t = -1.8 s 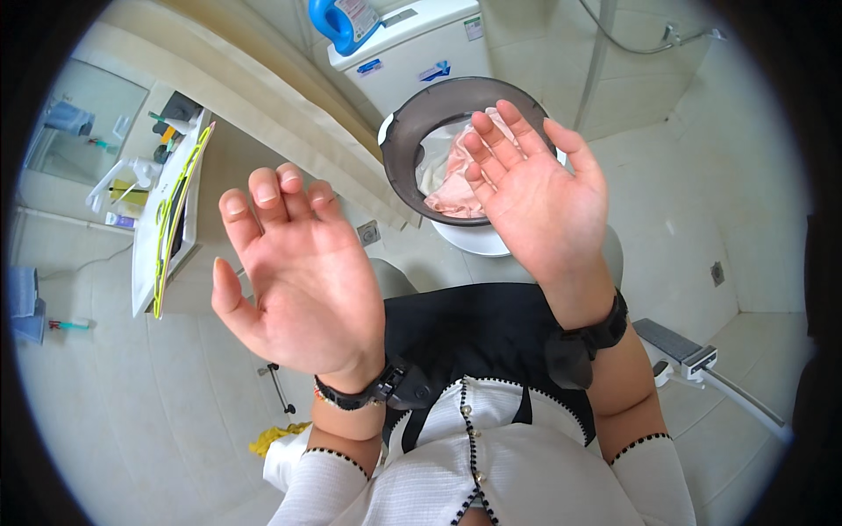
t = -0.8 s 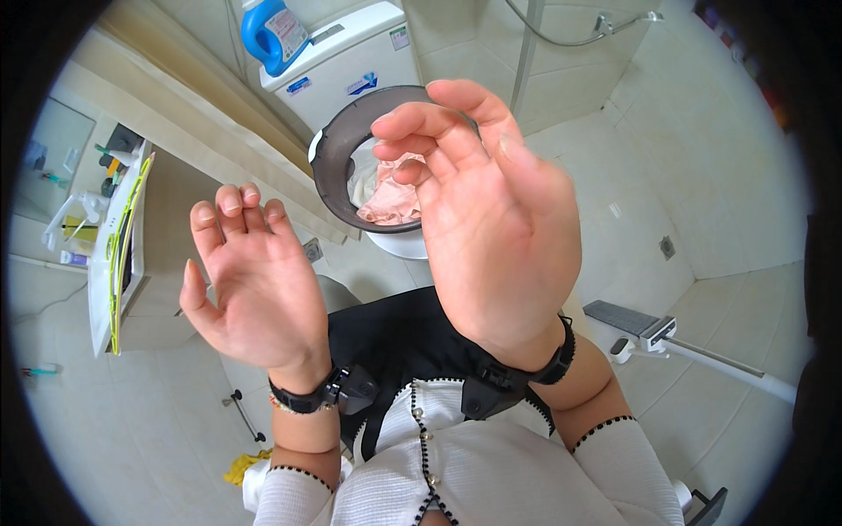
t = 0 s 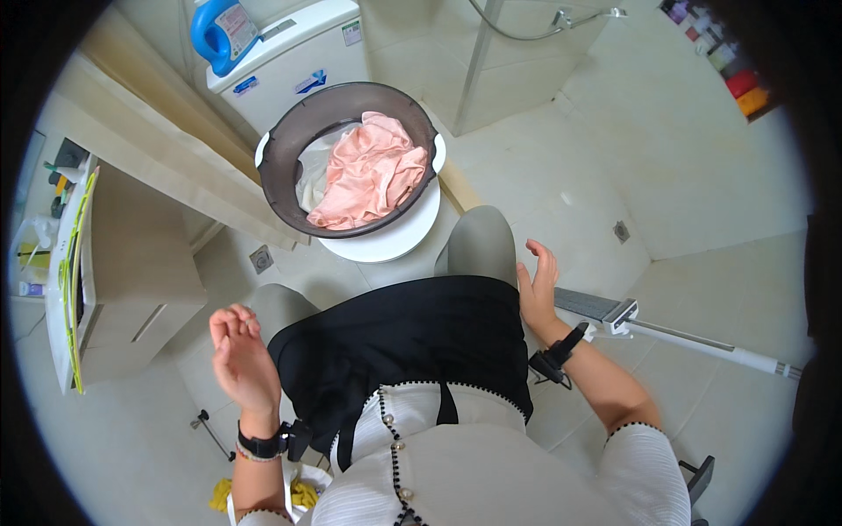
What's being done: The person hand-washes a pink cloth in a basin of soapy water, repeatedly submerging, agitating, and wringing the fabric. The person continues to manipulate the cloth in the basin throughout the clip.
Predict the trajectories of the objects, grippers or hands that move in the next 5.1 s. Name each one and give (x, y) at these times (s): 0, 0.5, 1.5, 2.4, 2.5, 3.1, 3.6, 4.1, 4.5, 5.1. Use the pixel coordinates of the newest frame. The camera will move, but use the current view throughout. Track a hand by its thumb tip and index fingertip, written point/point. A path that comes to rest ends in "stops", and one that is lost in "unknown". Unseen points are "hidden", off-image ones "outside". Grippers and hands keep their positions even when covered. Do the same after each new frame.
pink cloth: (370, 172) (370, 172) (370, 172) (370, 172) (370, 172) (370, 172) (370, 172) (367, 174) (371, 192) (366, 176)
left hand: (222, 343)/(231, 317) (245, 344)/(251, 322) (254, 332)/(253, 314) (262, 342)/(254, 329) (264, 340)/(254, 327) (297, 307)/(284, 295) (341, 237)/(328, 212) (336, 205)/(333, 184) (341, 234)/(344, 228) (340, 192)/(340, 186)
right hand: (522, 264)/(534, 240) (524, 233)/(535, 216) (483, 259)/(485, 239) (495, 300)/(490, 273) (485, 298)/(480, 273) (392, 299)/(388, 274) (400, 211)/(391, 185) (380, 209)/(358, 172) (397, 195)/(372, 190) (380, 159)/(383, 144)

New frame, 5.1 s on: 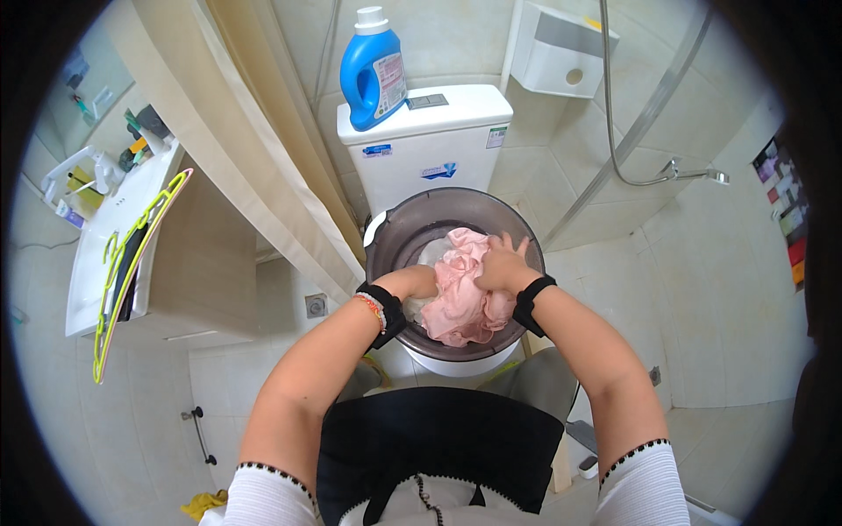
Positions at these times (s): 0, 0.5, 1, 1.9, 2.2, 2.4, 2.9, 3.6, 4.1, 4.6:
pink cloth: (463, 289) (466, 287) (458, 314) (454, 304) (456, 315) (455, 316) (461, 278) (466, 308) (458, 308) (471, 285)
white cloth: (424, 283) (425, 279) (458, 266) (433, 268) (445, 267) (438, 270) (416, 280) (430, 284) (433, 284) (449, 262)
left hand: (435, 298)/(434, 288) (427, 300)/(426, 274) (430, 315)/(428, 302) (429, 293)/(438, 267) (430, 309)/(448, 279) (436, 312)/(439, 294) (422, 251)/(420, 237) (422, 278)/(426, 257) (429, 305)/(441, 277) (442, 257)/(442, 246)
right hand: (483, 280)/(488, 263) (481, 312)/(468, 267) (473, 307)/(466, 296) (475, 299)/(454, 249) (471, 305)/(457, 280) (468, 301)/(465, 297) (487, 258)/(482, 239) (470, 297)/(464, 270) (469, 303)/(456, 269) (475, 262)/(475, 246)

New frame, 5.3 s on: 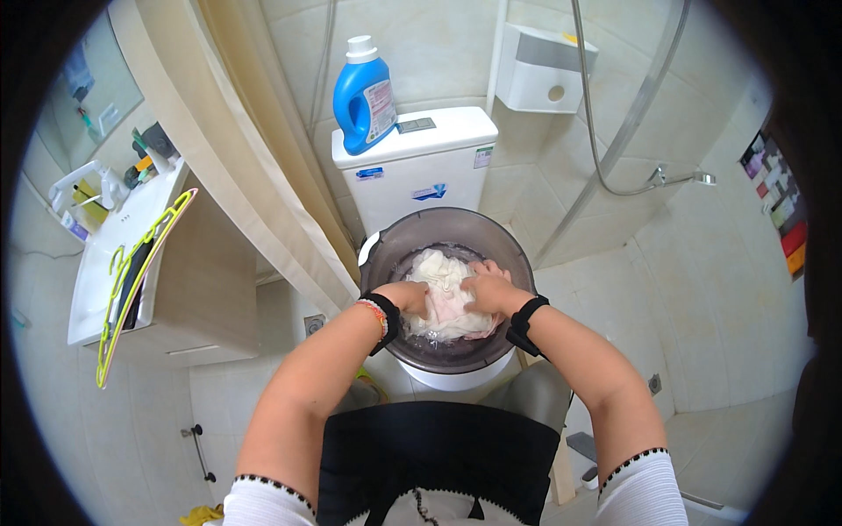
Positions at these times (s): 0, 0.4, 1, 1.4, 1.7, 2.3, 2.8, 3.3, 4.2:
pink cloth: (460, 309) (488, 284) (481, 282) (468, 316) (470, 295) (481, 284) (482, 289) (466, 272) (470, 288)
white cloth: (439, 285) (441, 280) (434, 291) (444, 293) (445, 302) (442, 307) (445, 315) (447, 308) (447, 328)
left hand: (424, 323)/(428, 291) (438, 332)/(441, 284) (440, 306)/(439, 306) (423, 289)/(422, 276) (423, 313)/(424, 296) (424, 337)/(436, 296) (433, 308)/(429, 302) (423, 297)/(416, 280) (430, 327)/(434, 303)
right hand: (466, 317)/(462, 288) (467, 335)/(452, 284) (458, 311)/(454, 300) (469, 294)/(465, 278) (464, 303)/(470, 290) (462, 337)/(448, 292) (455, 321)/(454, 311) (472, 299)/(472, 283) (455, 326)/(445, 306)

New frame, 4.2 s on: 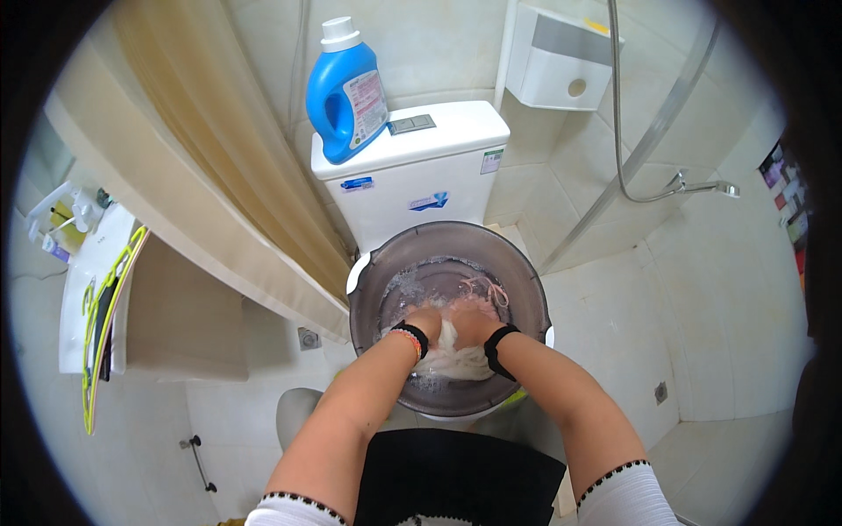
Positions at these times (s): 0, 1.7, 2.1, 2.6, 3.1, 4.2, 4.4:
pink cloth: (474, 305) (464, 305) (454, 303) (468, 291) (474, 331) stops
white cloth: (449, 348) (426, 333) (433, 340) (441, 330) (423, 336) (431, 333) (428, 331)
left hand: (430, 348)/(434, 319) (429, 360)/(435, 315) (425, 326)/(428, 314) (425, 305)/(424, 292) (423, 344)/(433, 294) (430, 325)/(420, 311) (429, 326)/(416, 311)
right hand: (457, 349)/(447, 326) (452, 354)/(446, 304) (448, 322)/(443, 315) (464, 304)/(464, 297) (456, 345)/(450, 308) (455, 318)/(459, 301) (456, 327)/(459, 305)

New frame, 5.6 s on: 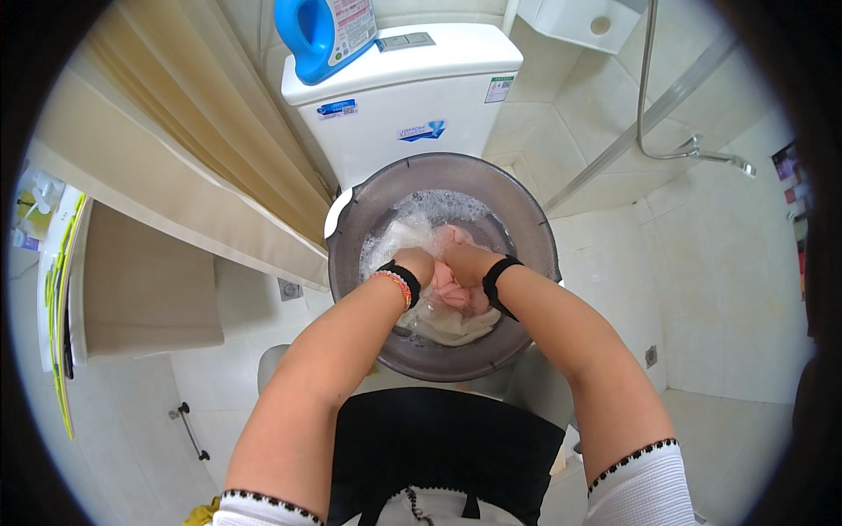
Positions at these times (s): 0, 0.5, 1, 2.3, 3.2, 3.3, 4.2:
pink cloth: (455, 277) (461, 251) (455, 274) (465, 285) (465, 272) (467, 270) (464, 293)
white cloth: (422, 287) (427, 296) (416, 293) (410, 281) (416, 291) (419, 283) (426, 304)
left hand: (418, 281)/(419, 275) (421, 243)/(415, 240) (429, 292)/(416, 274) (427, 285)/(423, 272) (415, 295)/(417, 228) (407, 306)/(418, 235) (434, 273)/(435, 253)
right hand: (454, 280)/(447, 268) (465, 245)/(465, 231) (467, 311)/(454, 254) (429, 272)/(427, 260) (467, 300)/(461, 234) (468, 306)/(464, 228) (441, 281)/(439, 268)

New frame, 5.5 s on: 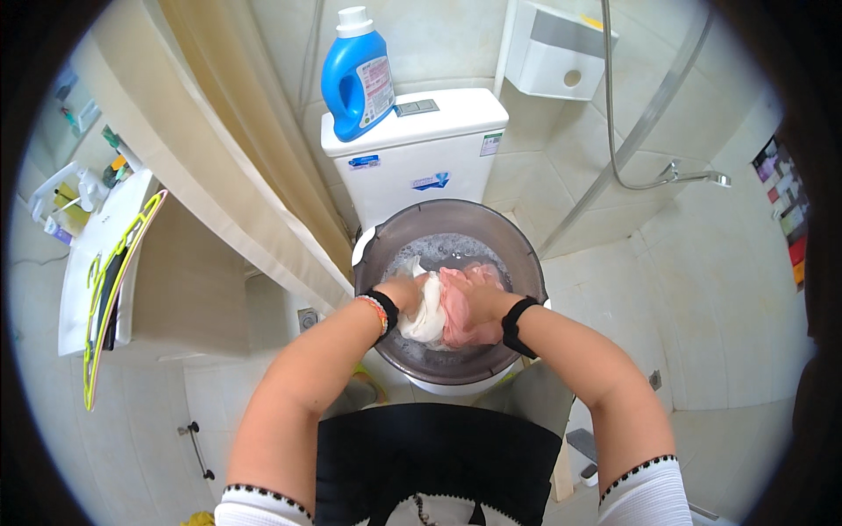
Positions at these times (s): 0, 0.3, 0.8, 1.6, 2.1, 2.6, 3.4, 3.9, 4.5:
pink cloth: (466, 308) (471, 296) (472, 313) (480, 300) (480, 310) (494, 299) stops
white cloth: (425, 313) (431, 313) (440, 314) (441, 267) (432, 296) (420, 297) (429, 293) (445, 270) (446, 293)
left hand: (410, 324)/(427, 273) (431, 337)/(435, 280) (443, 311)/(445, 281) (422, 252)/(436, 230) (414, 292)/(426, 254) (406, 331)/(434, 289) (419, 285)/(426, 268) (416, 266)/(428, 276) (424, 264)/(443, 263)
right hand: (461, 329)/(451, 275) (457, 322)/(446, 281) (450, 308)/(447, 293) (487, 269)/(489, 258) (489, 296)/(494, 266) (449, 337)/(430, 308) (446, 287)/(442, 275) (472, 248)/(465, 233) (449, 267)/(447, 265)

